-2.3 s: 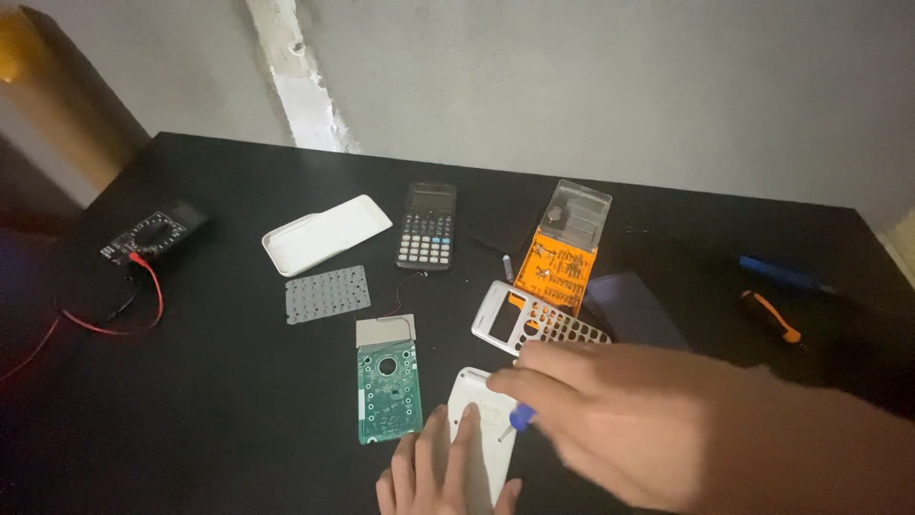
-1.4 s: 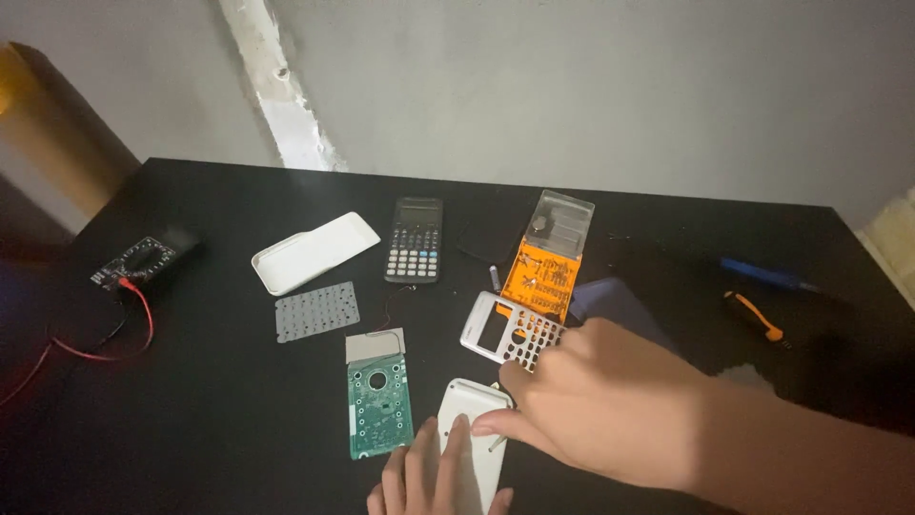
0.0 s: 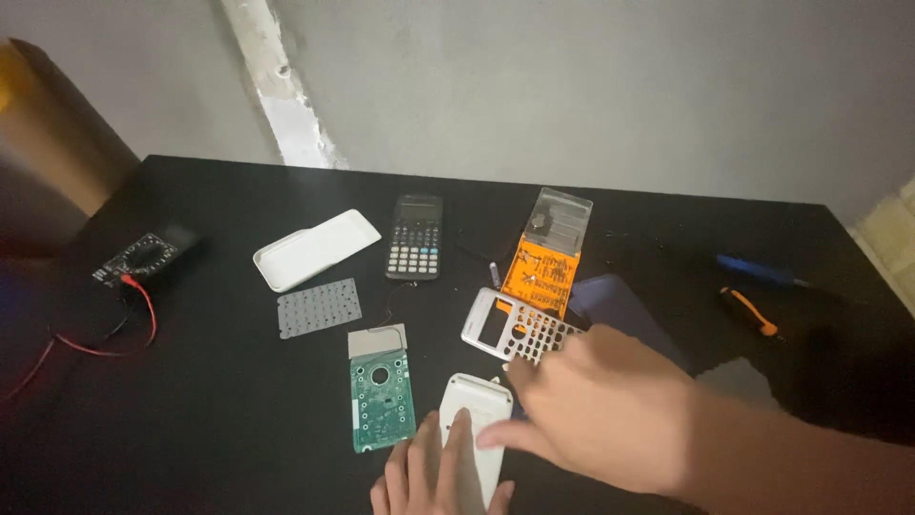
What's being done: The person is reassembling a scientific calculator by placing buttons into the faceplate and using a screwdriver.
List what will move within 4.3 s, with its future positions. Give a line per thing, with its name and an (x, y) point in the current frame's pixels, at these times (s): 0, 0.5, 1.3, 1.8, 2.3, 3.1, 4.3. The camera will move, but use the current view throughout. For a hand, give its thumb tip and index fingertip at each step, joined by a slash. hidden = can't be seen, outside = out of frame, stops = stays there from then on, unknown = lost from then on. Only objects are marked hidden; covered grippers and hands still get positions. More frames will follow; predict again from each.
blue and white screwdriver: (518, 412) (524, 423) (516, 429) (561, 414) (625, 410) (634, 419) (580, 423)
left hand: (517, 474)/(459, 413) (516, 475)/(457, 413) (516, 474)/(460, 414) (516, 482)/(464, 427) (489, 437)/(480, 439) (469, 421)/(468, 430) (519, 498)/(484, 423)
right hand: (493, 455)/(550, 400) (504, 470)/(544, 392) (556, 413)/(547, 408) (565, 429)/(570, 410) (608, 433)/(622, 415) (621, 435)/(634, 412) (587, 447)/(570, 415)

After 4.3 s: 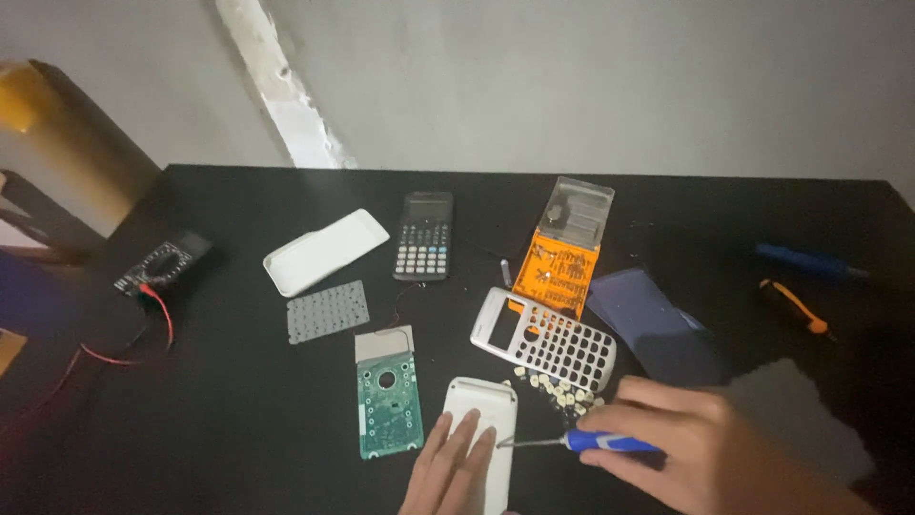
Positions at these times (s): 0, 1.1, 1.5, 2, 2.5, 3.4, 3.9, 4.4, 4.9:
blue and white screwdriver: (589, 441) (568, 435) (506, 447) (504, 442) (503, 435) (510, 448) (511, 438) (524, 421) (527, 424)
left hand: (529, 513)/(492, 432) outside/(492, 432) outside/(492, 437) (506, 455)/(505, 458) (500, 456)/(512, 435) (502, 452)/(512, 443) (501, 450)/(508, 433) (497, 449)/(512, 436) (460, 471)/(495, 418)
right hand: (596, 467)/(578, 431) (566, 455)/(570, 439) (514, 428)/(553, 404) (522, 433)/(505, 446) (520, 440)/(530, 419) (491, 483)/(480, 444) (539, 420)/(511, 442) (514, 443)/(520, 420) (520, 432)/(521, 420)

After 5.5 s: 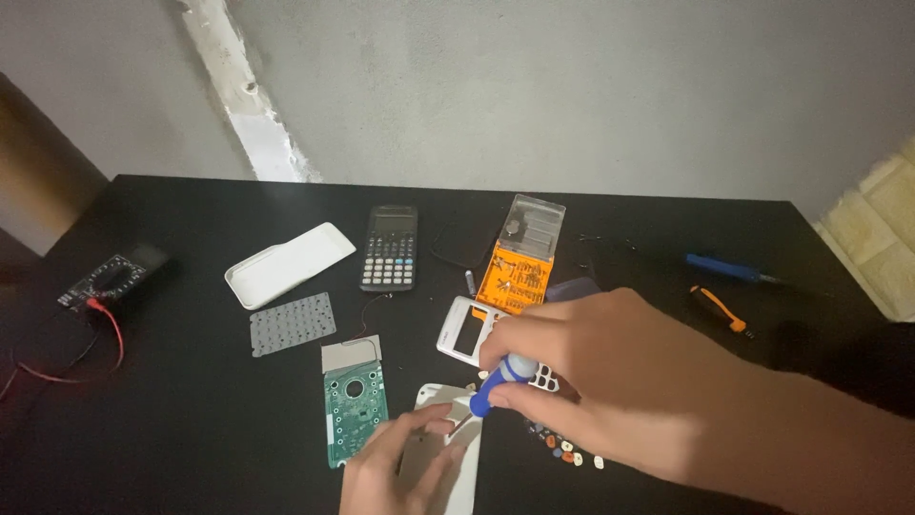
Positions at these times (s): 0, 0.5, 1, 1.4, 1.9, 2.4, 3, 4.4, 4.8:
blue and white screwdriver: (495, 386) (551, 349) (661, 349) (651, 366) (596, 368) (553, 396) (637, 351) (657, 337) (659, 339)
white calculator faceplate with button holes: (486, 336) (486, 336) (486, 336) (533, 336) (513, 362) (432, 404) (441, 378) stops
left hand: (456, 451)/(447, 409) (427, 439)/(428, 397) (438, 327)/(434, 305) (460, 313)/(455, 301) (427, 317)/(428, 311) (450, 323)/(448, 298) (438, 351)/(447, 323) (509, 343)/(520, 293) (508, 343)/(520, 297)
right hand: (494, 405)/(497, 379) (581, 354)/(565, 333) (703, 353)/(702, 345) (701, 362)/(694, 364) (643, 349)/(633, 358) (596, 386)/(585, 384) (703, 347)/(688, 354) (714, 342)/(705, 339) (716, 342)/(706, 337)

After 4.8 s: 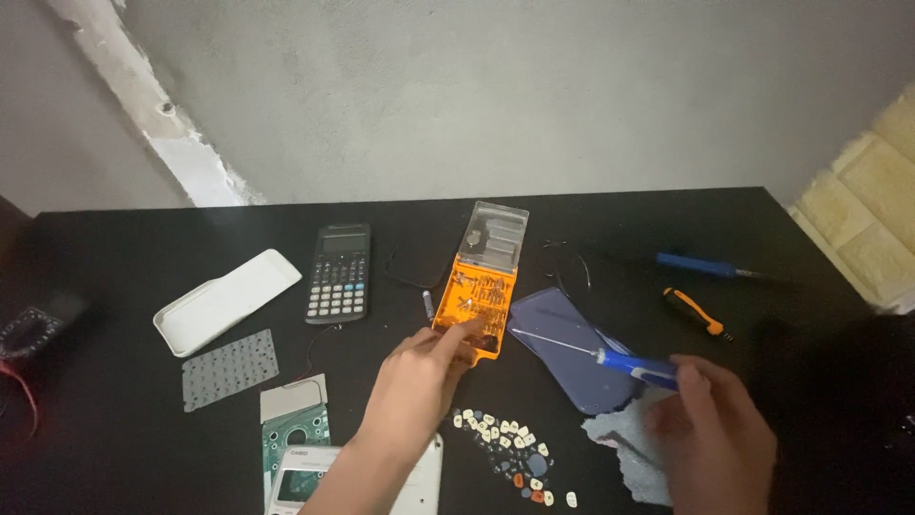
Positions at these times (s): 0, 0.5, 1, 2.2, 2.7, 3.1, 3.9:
blue and white screwdriver: (622, 363) (593, 378) (515, 430) (428, 437) (410, 448) (411, 457) (412, 461)
white calculator faceplate with button holes: (297, 495) outside outside outside stops
white calculator back casing: (420, 489) (420, 489) (420, 489) (402, 503) outside outside outside
left hand: (462, 376)/(472, 323) (337, 484)/(324, 434) outside outside/(407, 488) outside/(391, 506) outside/(388, 511) (433, 466)/(442, 450)
right hand: (683, 366)/(673, 358) (664, 379)/(655, 363) (567, 405)/(566, 384) (442, 443)/(424, 389) (418, 431)/(388, 404) (402, 444)/(389, 412) outside/(380, 435)

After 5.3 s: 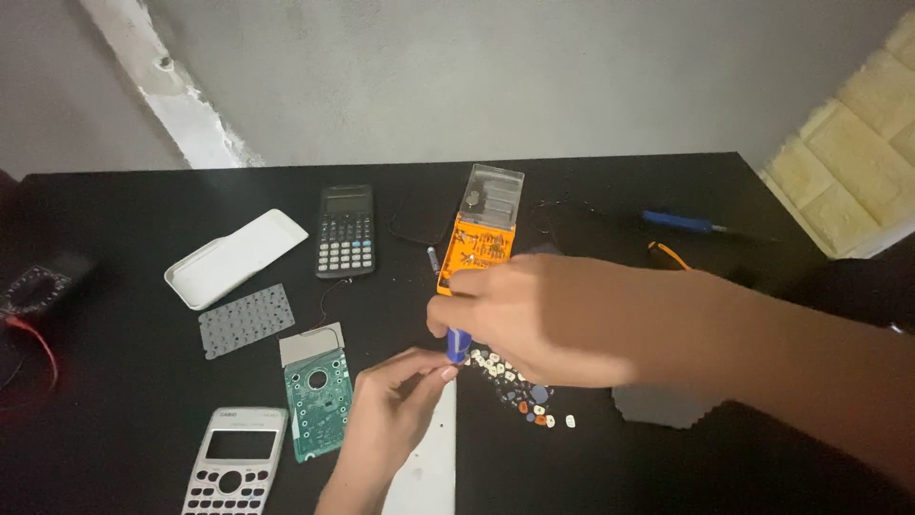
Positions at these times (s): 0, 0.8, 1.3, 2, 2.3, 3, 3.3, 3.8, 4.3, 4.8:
blue and white screwdriver: (457, 342) (465, 343) (468, 342) (472, 340) (493, 328) (482, 333) (484, 334) (491, 333) (487, 334) hidden
left hand: (453, 369)/(462, 368) (458, 374)/(465, 370) (456, 371)/(461, 371) (418, 346)/(452, 350) (412, 340)/(451, 348) (411, 340)/(449, 351) (410, 339)/(450, 350) (449, 392)/(462, 351) (450, 392)/(464, 357) (443, 377)/(457, 371)
right hand: (515, 334)/(451, 338) (450, 359)/(491, 324) (486, 344)/(467, 348) (461, 346)/(482, 327) (483, 334)/(493, 314) (473, 337)/(479, 319) (473, 339)/(481, 323) (483, 335)/(484, 324) (489, 345)/(470, 319) (422, 369)/(450, 313)

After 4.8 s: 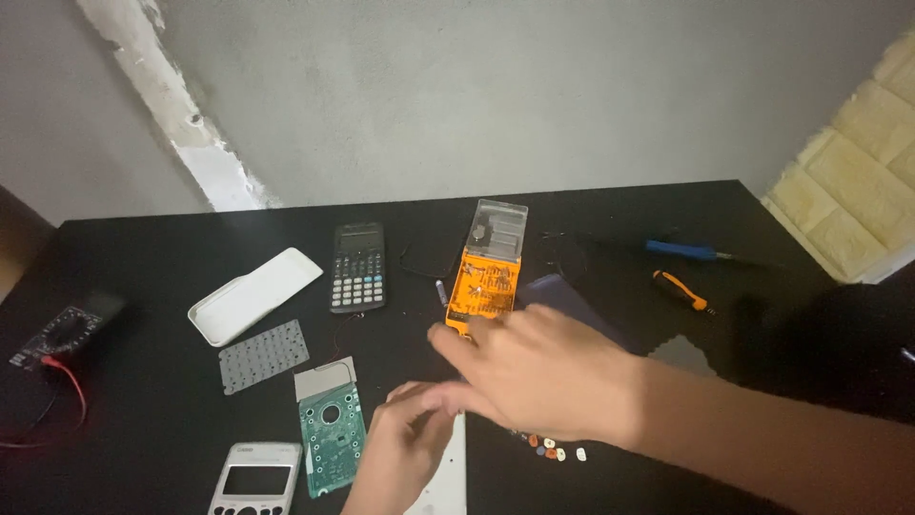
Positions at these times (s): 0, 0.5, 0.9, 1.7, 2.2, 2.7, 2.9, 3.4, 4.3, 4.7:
blue and white screwdriver: hidden hidden hidden hidden (491, 362) (575, 341) (573, 348) (570, 349) (595, 354) (584, 510)
left hand: (452, 411)/(465, 404) (449, 407)/(468, 398) (443, 409)/(463, 406) (442, 412)/(468, 401) (434, 413)/(466, 391) (444, 380)/(450, 352) (460, 363)/(465, 336) (477, 356)/(488, 332) (407, 475)/(417, 429) outside/(453, 495)
right hand: (430, 403)/(456, 349) (430, 399)/(476, 359) (447, 379)/(447, 355) (460, 377)/(476, 363) (472, 361)/(476, 344) (599, 336)/(594, 341) (597, 345)/(590, 352) (591, 348)/(584, 354) (628, 362)/(626, 354) outside/(593, 493)

